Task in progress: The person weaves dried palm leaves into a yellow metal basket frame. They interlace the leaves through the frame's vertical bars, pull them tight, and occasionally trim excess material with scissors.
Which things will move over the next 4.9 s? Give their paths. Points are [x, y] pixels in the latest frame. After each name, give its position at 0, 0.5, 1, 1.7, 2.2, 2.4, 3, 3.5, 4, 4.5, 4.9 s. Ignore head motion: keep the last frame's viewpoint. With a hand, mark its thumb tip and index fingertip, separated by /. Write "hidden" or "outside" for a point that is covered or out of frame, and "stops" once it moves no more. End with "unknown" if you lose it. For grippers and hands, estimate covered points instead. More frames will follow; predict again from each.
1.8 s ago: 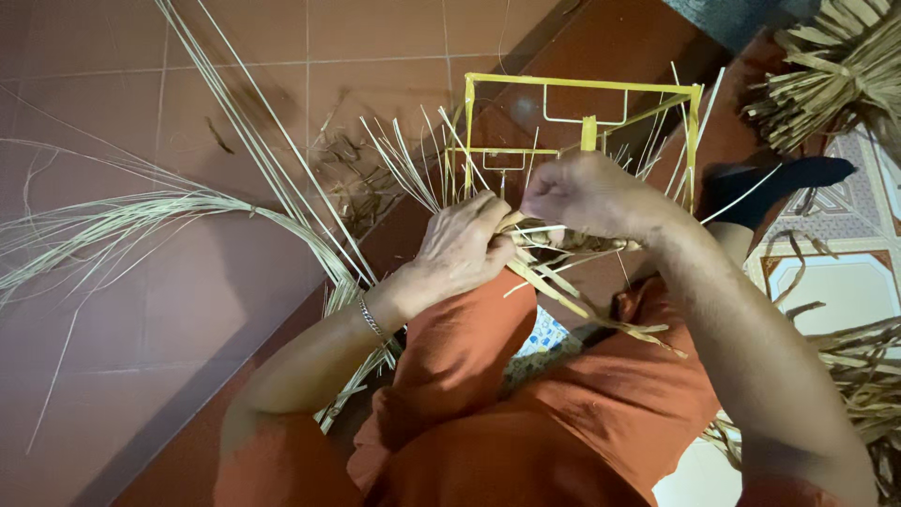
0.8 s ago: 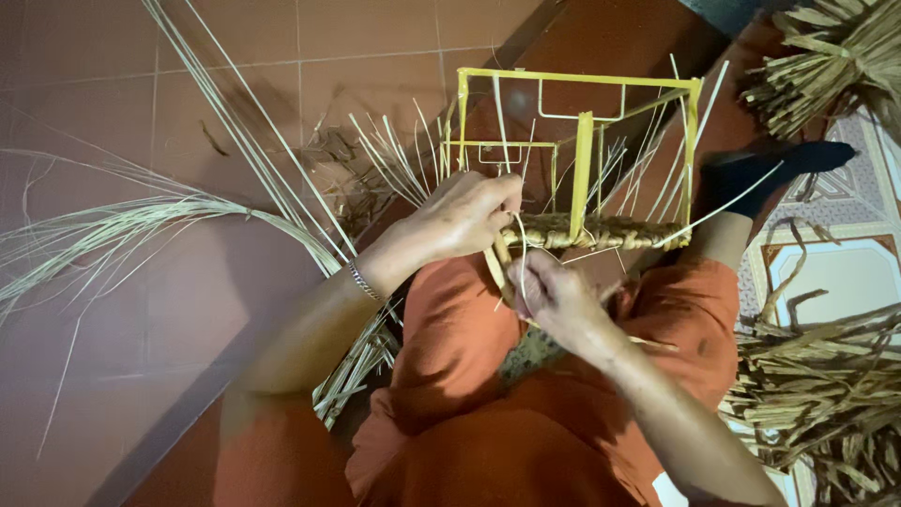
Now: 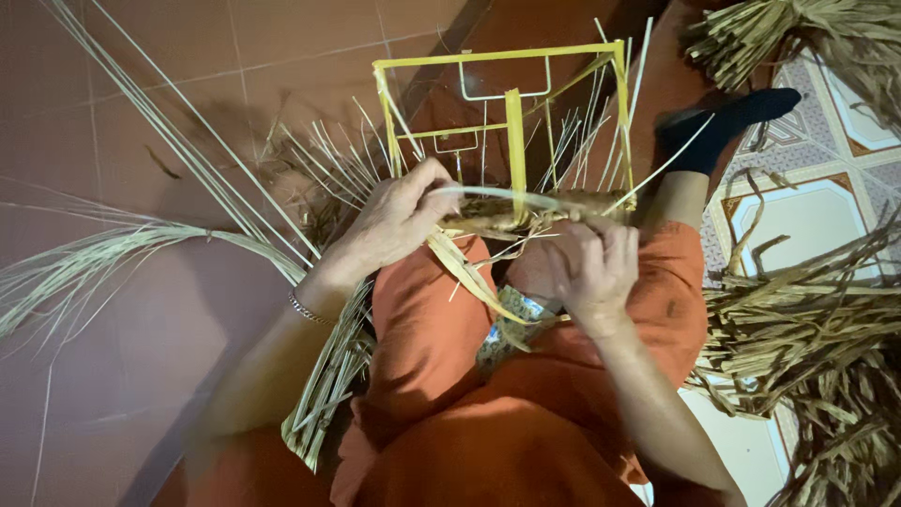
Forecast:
yellow metal basket frame with woven base: [510, 145] [510, 142] [510, 138] [514, 133] [517, 135] [513, 145] [473, 156] [465, 153] [511, 153] [526, 139] [525, 137]
long dried palm leaf strip: hidden hidden hidden hidden hidden hidden hidden hidden [770, 287] [605, 287] [595, 276]
left hand: [450, 194]/[440, 201] [448, 179]/[451, 208] [444, 220]/[466, 193] [450, 211]/[467, 131] [458, 211]/[440, 119] [430, 230]/[410, 169] [390, 244]/[387, 241] [384, 232]/[381, 227] [436, 235]/[440, 225] [456, 213]/[453, 208] [443, 227]/[444, 221]
right hand: [556, 242]/[569, 230] [586, 204]/[590, 181] [552, 173]/[546, 162] [495, 229]/[497, 214] [497, 243]/[501, 237] [490, 252]/[504, 254] [455, 304]/[463, 303] [733, 327]/[727, 296] [759, 269]/[762, 273] [499, 243]/[504, 240] [482, 225]/[498, 226]

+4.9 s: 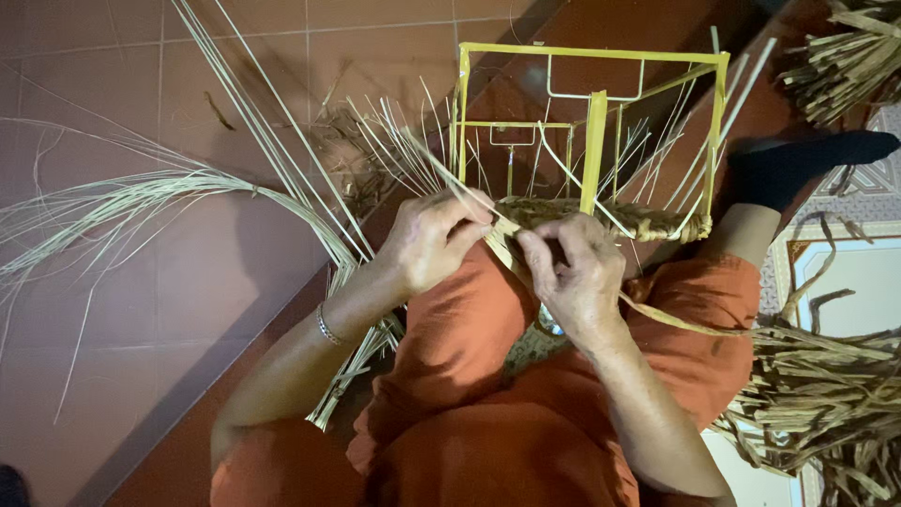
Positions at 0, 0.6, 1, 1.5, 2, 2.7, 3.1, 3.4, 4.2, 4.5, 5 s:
long dried palm leaf strip: [641, 308] [641, 287] [654, 276] [662, 294] [652, 330] [657, 330] [669, 322] [662, 320] [674, 316] [629, 307] [629, 310]
left hand: [482, 227]/[483, 220] [497, 219]/[502, 219] [504, 211]/[507, 159] [505, 231]/[519, 217] [499, 231]/[526, 223] [521, 246]/[527, 233] [523, 229]/[511, 228] [533, 224]/[517, 221] [534, 223]/[518, 220] [534, 221]/[522, 220] [531, 223]/[510, 225]
right hand: [525, 232]/[541, 235] [517, 232]/[538, 236] [547, 210]/[543, 210] [575, 206]/[587, 198] [545, 274]/[555, 270] [589, 248]/[573, 250] [540, 212]/[543, 222] [551, 265]/[568, 263] [557, 187]/[569, 180] [585, 198]/[590, 196] [653, 216]/[653, 211]

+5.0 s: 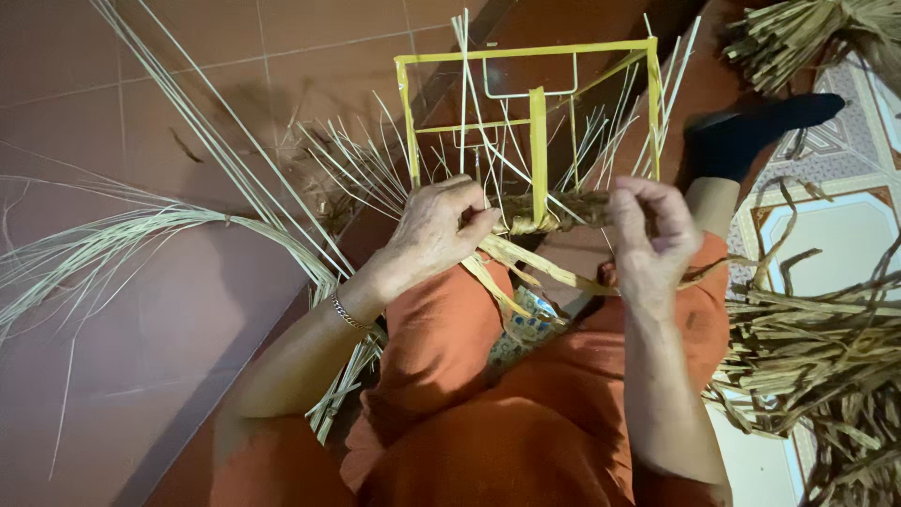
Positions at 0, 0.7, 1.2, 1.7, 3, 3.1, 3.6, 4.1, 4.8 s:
long dried palm leaf strip: [598, 289] [623, 285] [624, 284] [611, 262] [651, 262] [646, 270] [625, 306] [596, 311] hidden
left hand: [495, 215]/[475, 220] [494, 206]/[485, 200] [507, 215]/[500, 214] [509, 214]/[506, 211] [493, 229]/[479, 221] [490, 231]/[473, 225] [495, 199]/[485, 195] [499, 201]/[506, 195] [497, 208]/[476, 161]
right hand: [609, 194]/[608, 190] [525, 198]/[523, 195] [519, 224]/[524, 218] [485, 267]/[493, 252] [512, 226]/[525, 205] [506, 216]/[524, 204] [513, 249]/[517, 263] [481, 258]/[460, 270] [541, 272]/[534, 263]

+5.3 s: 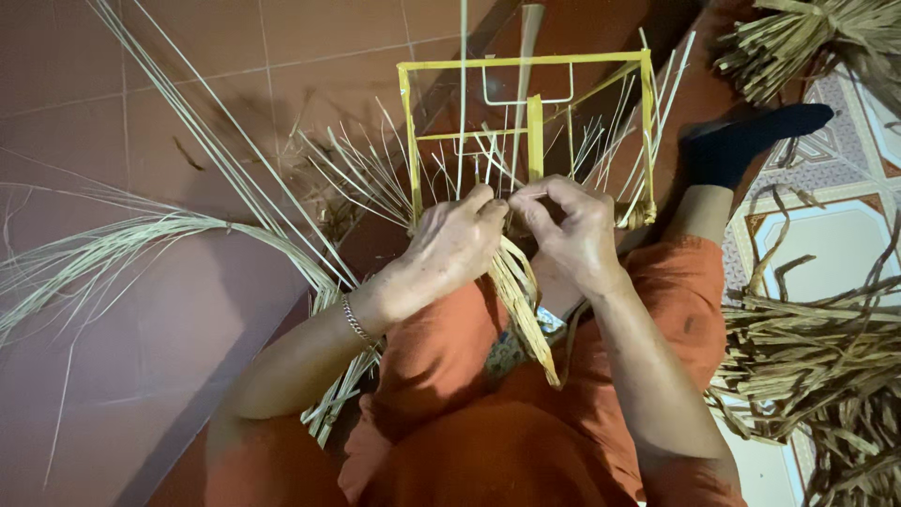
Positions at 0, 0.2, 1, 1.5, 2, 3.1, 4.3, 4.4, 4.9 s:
left hand: [492, 226]/[493, 211] [513, 225]/[502, 216] [519, 217]/[515, 215] [499, 237]/[518, 218] [521, 238]/[516, 210] [512, 209]/[502, 199] [523, 244]/[519, 235] [521, 227]/[515, 222] [512, 209]/[510, 169]
right hand: [519, 204]/[519, 196] [523, 195]/[525, 188] [506, 300]/[512, 286] [556, 243]/[546, 213] [555, 215]/[550, 221] [540, 251]/[546, 254] [558, 225]/[553, 199] [580, 207]/[577, 171] [554, 210]/[552, 190]

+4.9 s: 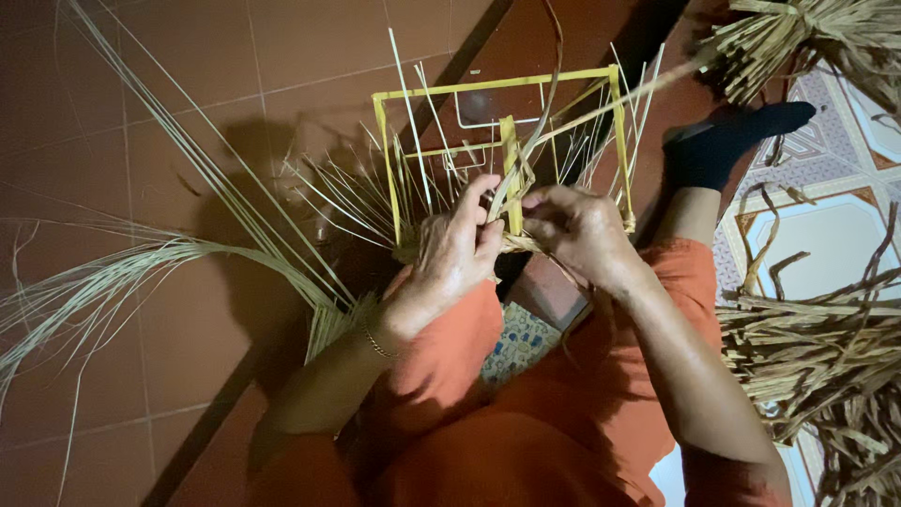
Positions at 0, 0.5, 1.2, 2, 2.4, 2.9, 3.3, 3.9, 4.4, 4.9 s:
yellow metal basket frame with woven base: [504, 166] [501, 166] [502, 166] [502, 167] [500, 168] [502, 157] [497, 171] [493, 173] stops
left hand: [494, 220]/[489, 182] [497, 210]/[489, 207] [495, 211]/[487, 205] [491, 216]/[495, 218] [500, 225]/[499, 229] [495, 242]/[499, 215] [480, 261]/[487, 246] [481, 266]/[490, 234] [515, 236]/[496, 238] [547, 243]/[547, 232]
right hand: [536, 219]/[534, 199] [535, 222]/[524, 206] [531, 231]/[519, 193] [527, 219]/[516, 176] [520, 208]/[510, 203] [533, 228]/[530, 215] [533, 251]/[536, 238] [554, 314]/[557, 310] [545, 310]/[547, 306] [552, 297]/[547, 290]

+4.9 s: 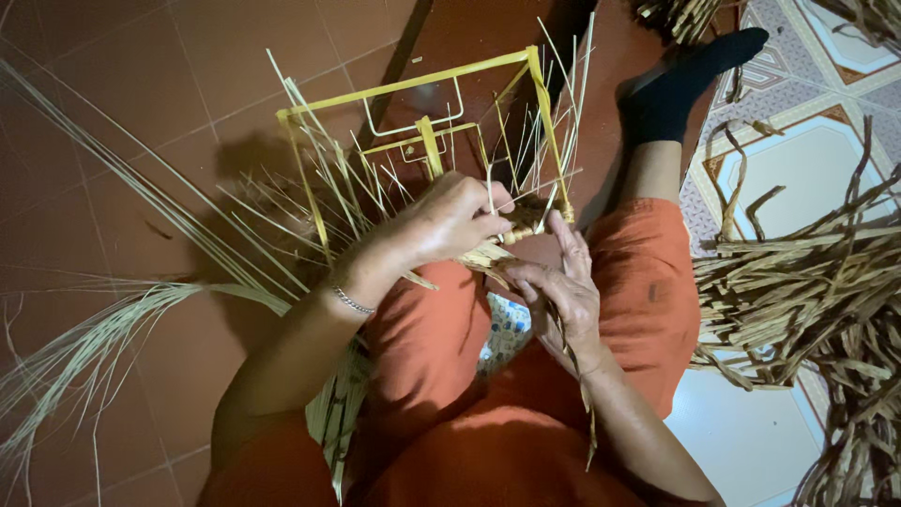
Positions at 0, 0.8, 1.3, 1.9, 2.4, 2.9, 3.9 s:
yellow metal basket frame with woven base: [429, 165] [426, 163] [429, 160] [438, 155] [445, 145] [425, 166] [430, 160]
left hand: [504, 223]/[503, 211] [490, 224]/[494, 205] [491, 225]/[487, 218] [533, 181]/[528, 184] [508, 182]/[510, 158] [481, 214]/[476, 219] [446, 239]/[459, 201]
right hand: [517, 277]/[509, 271] [559, 265]/[560, 253] [551, 256]/[547, 246] [531, 278]/[519, 294] [585, 296]/[571, 289] [717, 303]/[717, 280] [747, 219]/[751, 214]

